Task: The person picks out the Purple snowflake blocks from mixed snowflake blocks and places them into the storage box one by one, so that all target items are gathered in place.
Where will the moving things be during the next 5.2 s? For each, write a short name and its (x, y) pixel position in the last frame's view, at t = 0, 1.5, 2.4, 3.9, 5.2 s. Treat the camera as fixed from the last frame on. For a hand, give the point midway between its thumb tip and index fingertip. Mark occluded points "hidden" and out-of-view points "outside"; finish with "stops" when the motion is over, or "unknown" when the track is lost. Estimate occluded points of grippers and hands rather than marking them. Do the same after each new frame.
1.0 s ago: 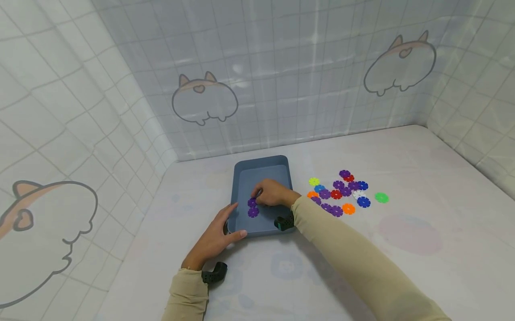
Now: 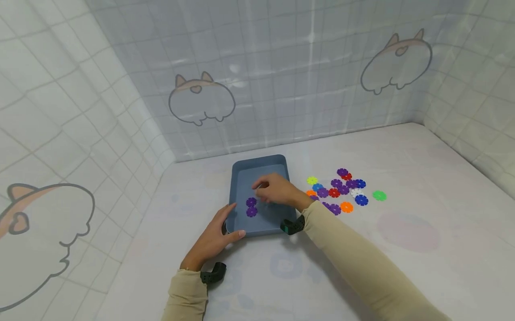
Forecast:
purple snowflake block: (335, 210) (335, 210) (335, 210) (335, 203) (333, 194)
right hand: (247, 192) (316, 191) (327, 206) (330, 202) (327, 194)

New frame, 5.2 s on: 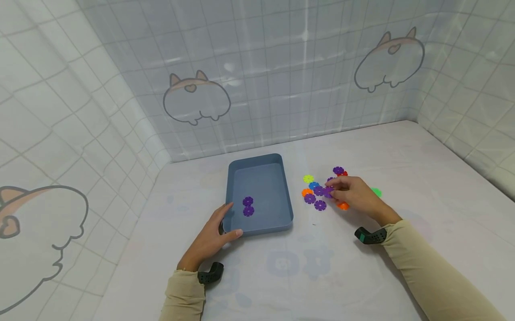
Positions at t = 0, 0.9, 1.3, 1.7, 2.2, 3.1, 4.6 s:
purple snowflake block: (328, 192) (313, 187) (304, 187) (300, 186) (289, 183) (276, 180) (257, 183)
right hand: (323, 191) (306, 188) (299, 188) (294, 186) (283, 183) (270, 179) (251, 183)

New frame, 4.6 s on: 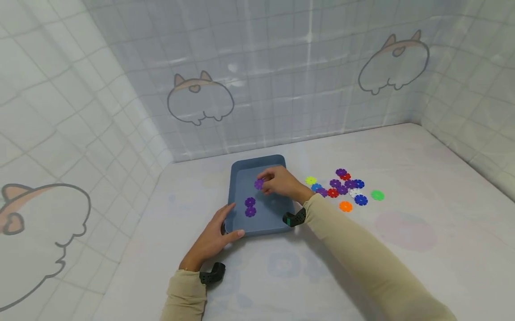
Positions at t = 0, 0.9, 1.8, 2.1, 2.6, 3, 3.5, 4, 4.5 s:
purple snowflake block: (259, 184) (255, 188) (253, 191) (252, 191) stops
right hand: (253, 184) (248, 189) (245, 190) (245, 190) (244, 191) (244, 191) (244, 192) (242, 192) (244, 186)

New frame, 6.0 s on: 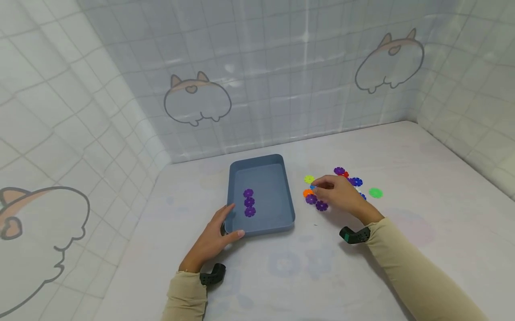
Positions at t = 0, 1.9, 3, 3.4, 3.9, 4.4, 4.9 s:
purple snowflake block: (322, 206) (321, 205) (323, 200) (325, 193) stops
right hand: (307, 189) (316, 207) (319, 199) (321, 192) (322, 189) stops

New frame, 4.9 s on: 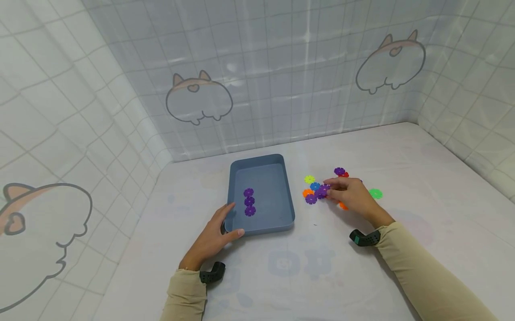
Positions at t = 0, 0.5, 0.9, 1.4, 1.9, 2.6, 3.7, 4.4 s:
purple snowflake block: (323, 191) (321, 191) (319, 190) (313, 187) (298, 183) (293, 183) (281, 180) (274, 178)
right hand: (320, 189) (317, 191) (314, 191) (307, 188) (293, 184) (286, 182) (275, 180) (267, 177)

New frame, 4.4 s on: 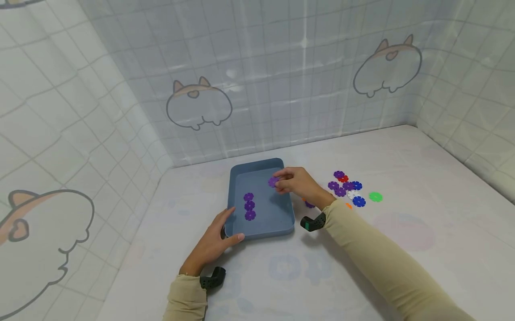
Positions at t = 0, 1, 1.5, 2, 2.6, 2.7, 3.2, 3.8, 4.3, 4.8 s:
purple snowflake block: (274, 182) (257, 183) (254, 182) (252, 184) (252, 186) stops
right hand: (267, 181) (250, 182) (248, 182) stops

